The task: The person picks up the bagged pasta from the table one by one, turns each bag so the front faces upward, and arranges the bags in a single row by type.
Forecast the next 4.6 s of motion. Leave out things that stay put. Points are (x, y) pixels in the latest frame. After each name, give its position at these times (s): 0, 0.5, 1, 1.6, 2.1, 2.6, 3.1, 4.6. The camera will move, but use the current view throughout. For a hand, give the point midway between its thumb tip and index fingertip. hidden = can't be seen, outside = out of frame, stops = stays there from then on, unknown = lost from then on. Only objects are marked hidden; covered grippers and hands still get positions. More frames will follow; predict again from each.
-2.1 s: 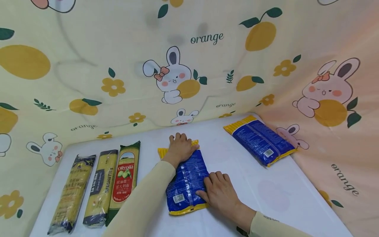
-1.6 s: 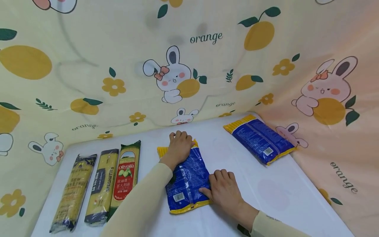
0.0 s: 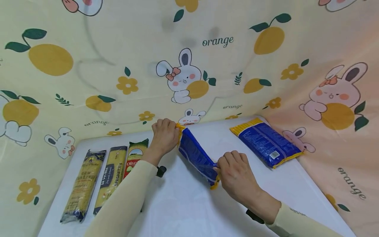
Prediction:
blue and yellow orecchiette bag: (197, 157) (193, 159) (181, 166) (176, 173) (174, 171) (170, 168) (169, 168) (167, 169)
blue and yellow orecchiette bag: (266, 142) (266, 142) (266, 142) (266, 142) (266, 142) (266, 142) (266, 142) (251, 145)
left hand: (180, 128) (180, 128) (162, 139) (158, 151) (164, 146) (189, 158) (183, 159) unknown
right hand: (222, 168) (213, 174) (187, 192) (208, 188) (202, 187) (195, 188) (226, 168) (247, 145)

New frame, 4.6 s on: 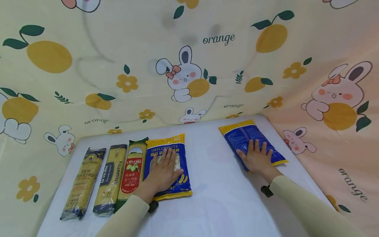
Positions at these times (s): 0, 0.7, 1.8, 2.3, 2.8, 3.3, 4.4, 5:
blue and yellow orecchiette bag: (252, 145) (218, 159) (211, 169) (214, 173) (215, 173) (216, 171) (220, 153) (217, 155)
right hand: (248, 145) (213, 169) (221, 181) (237, 190) (238, 190) (242, 190) (244, 170) (231, 178)

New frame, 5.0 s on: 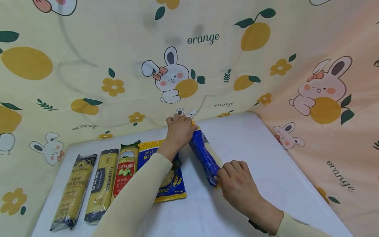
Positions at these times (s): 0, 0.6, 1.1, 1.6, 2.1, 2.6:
blue and yellow orecchiette bag: (207, 155) (192, 165) (191, 167) (196, 162) (205, 160) (200, 160)
left hand: (197, 125) (171, 138) (175, 140) (180, 136) (191, 143) (176, 163)
right hand: (222, 177) (198, 185) (219, 184) (225, 174) (232, 174) (206, 160)

